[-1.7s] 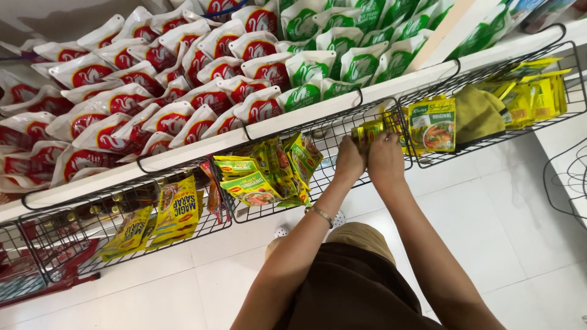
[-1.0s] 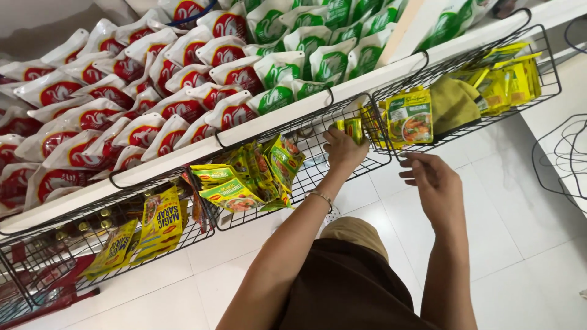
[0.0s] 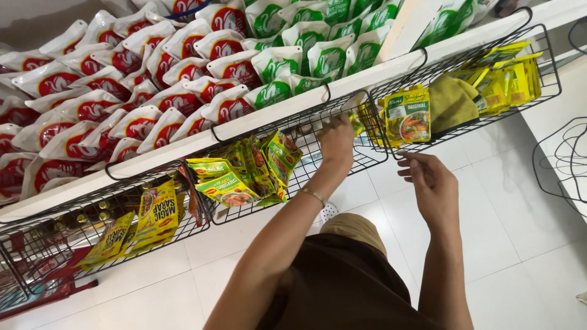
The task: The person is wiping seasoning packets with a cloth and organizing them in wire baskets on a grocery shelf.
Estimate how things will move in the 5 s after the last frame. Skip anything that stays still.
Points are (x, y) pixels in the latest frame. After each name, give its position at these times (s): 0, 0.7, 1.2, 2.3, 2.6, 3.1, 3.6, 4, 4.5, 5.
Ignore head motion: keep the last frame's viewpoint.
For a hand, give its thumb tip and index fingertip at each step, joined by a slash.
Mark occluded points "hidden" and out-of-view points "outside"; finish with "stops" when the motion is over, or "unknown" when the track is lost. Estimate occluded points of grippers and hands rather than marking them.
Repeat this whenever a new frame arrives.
folded bundle of Maggi Sinigang packets: (349, 126) (355, 150) (350, 154) (326, 140) stops
long strip of Maggi Sinigang packets: (280, 154) (280, 154) (280, 154) (287, 161) (295, 160) (346, 170) (280, 233) (232, 220) (278, 226) (274, 244)
left hand: (341, 134)/(340, 119) (339, 163)/(353, 128) (338, 157)/(345, 148) (345, 201)/(343, 189) (255, 244)/(266, 220) (250, 235)/(245, 199) (258, 285)/(262, 211) (215, 253)/(207, 181) (250, 270)/(242, 206) (262, 260)/(251, 205)
right hand: (413, 162)/(406, 157) (403, 151)/(397, 145) (368, 141)/(361, 133) (287, 157)/(274, 148) (300, 169)/(288, 154) (363, 150)/(377, 145) (314, 212)/(328, 217) (311, 193)/(318, 193) (304, 204)/(287, 214) (312, 199)/(287, 193)

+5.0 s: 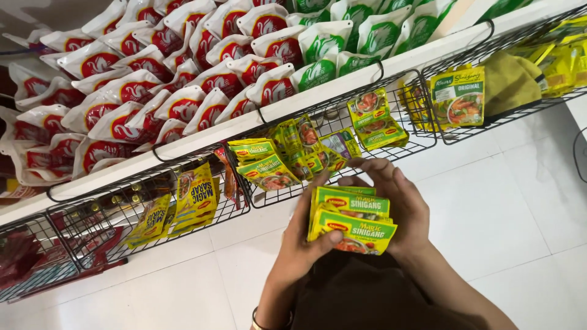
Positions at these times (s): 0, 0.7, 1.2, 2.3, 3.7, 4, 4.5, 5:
long strip of Maggi Sinigang packets: (351, 220) (435, 179) (477, 189) (384, 112) (355, 123) stops
single Knorr Gabi packet: (340, 146) (340, 146) (340, 146) (340, 146) (372, 135) (431, 97) (359, 138) (344, 154)
left hand: (344, 235)/(325, 181) (377, 107)/(363, 125) (374, 113)/(341, 123) (380, 147)/(367, 123) (246, 214)/(234, 199) (261, 189)/(234, 167) (274, 183)/(242, 146) (265, 184)/(269, 179)
right hand: (397, 174)/(368, 169) (414, 209)/(426, 166) (447, 217)/(474, 169) (407, 123)/(383, 108) (396, 129)/(393, 109) (453, 90)/(450, 88) (388, 124)/(386, 127) (367, 136)/(364, 137)

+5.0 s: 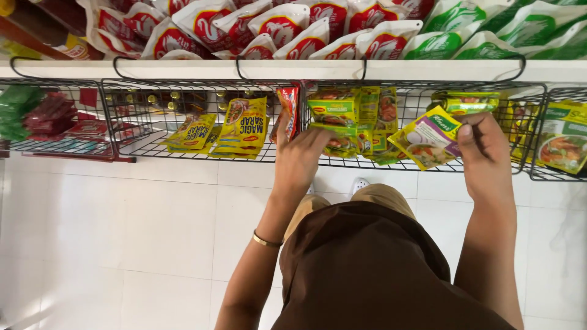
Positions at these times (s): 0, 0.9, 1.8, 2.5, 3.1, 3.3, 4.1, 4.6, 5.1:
single Knorr Gabi packet: (428, 138) (524, 135) (542, 131) stops
flat yellow-green Maggi Sinigang packets: (334, 131) (330, 129) (396, 132) (435, 163) (366, 121) (395, 114) (384, 111) (403, 123) (503, 121)
bunch of Knorr Gabi packets: hidden (334, 162) (358, 139) (358, 95) (356, 96) (356, 117) (347, 108) (362, 117) (380, 128)
left hand: (330, 137)/(336, 133) (313, 128)/(301, 117) (353, 137)/(340, 99) (332, 90)/(324, 73) (333, 95)/(341, 93) (338, 100)/(346, 104) (349, 116)/(349, 113) (390, 151)/(367, 124) (371, 152)/(364, 131)
right hand: (462, 127)/(458, 127) (575, 118)/outside (421, 140)/(416, 137) (456, 166)/(452, 146) (379, 111)/(388, 118) (413, 107)/(410, 116) (377, 127)/(406, 108) (418, 115)/(416, 114) (537, 116)/(523, 119)

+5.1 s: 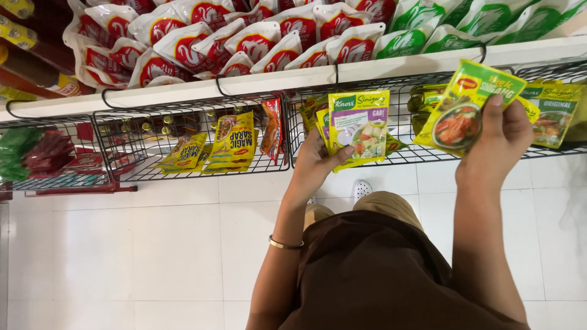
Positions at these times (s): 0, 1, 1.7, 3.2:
flat yellow-green Maggi Sinigang packets: (469, 108) (499, 116) (530, 120) (545, 106)
bunch of Knorr Gabi packets: (356, 128) (342, 126) (338, 126) (351, 133)
left hand: (351, 152)/(342, 133) (337, 149)/(328, 136) (334, 149)/(326, 136) (341, 153)/(333, 138)
right hand: (499, 99)/(486, 104) (549, 118)/(554, 115) (562, 139)/outside (451, 121)/(451, 94)

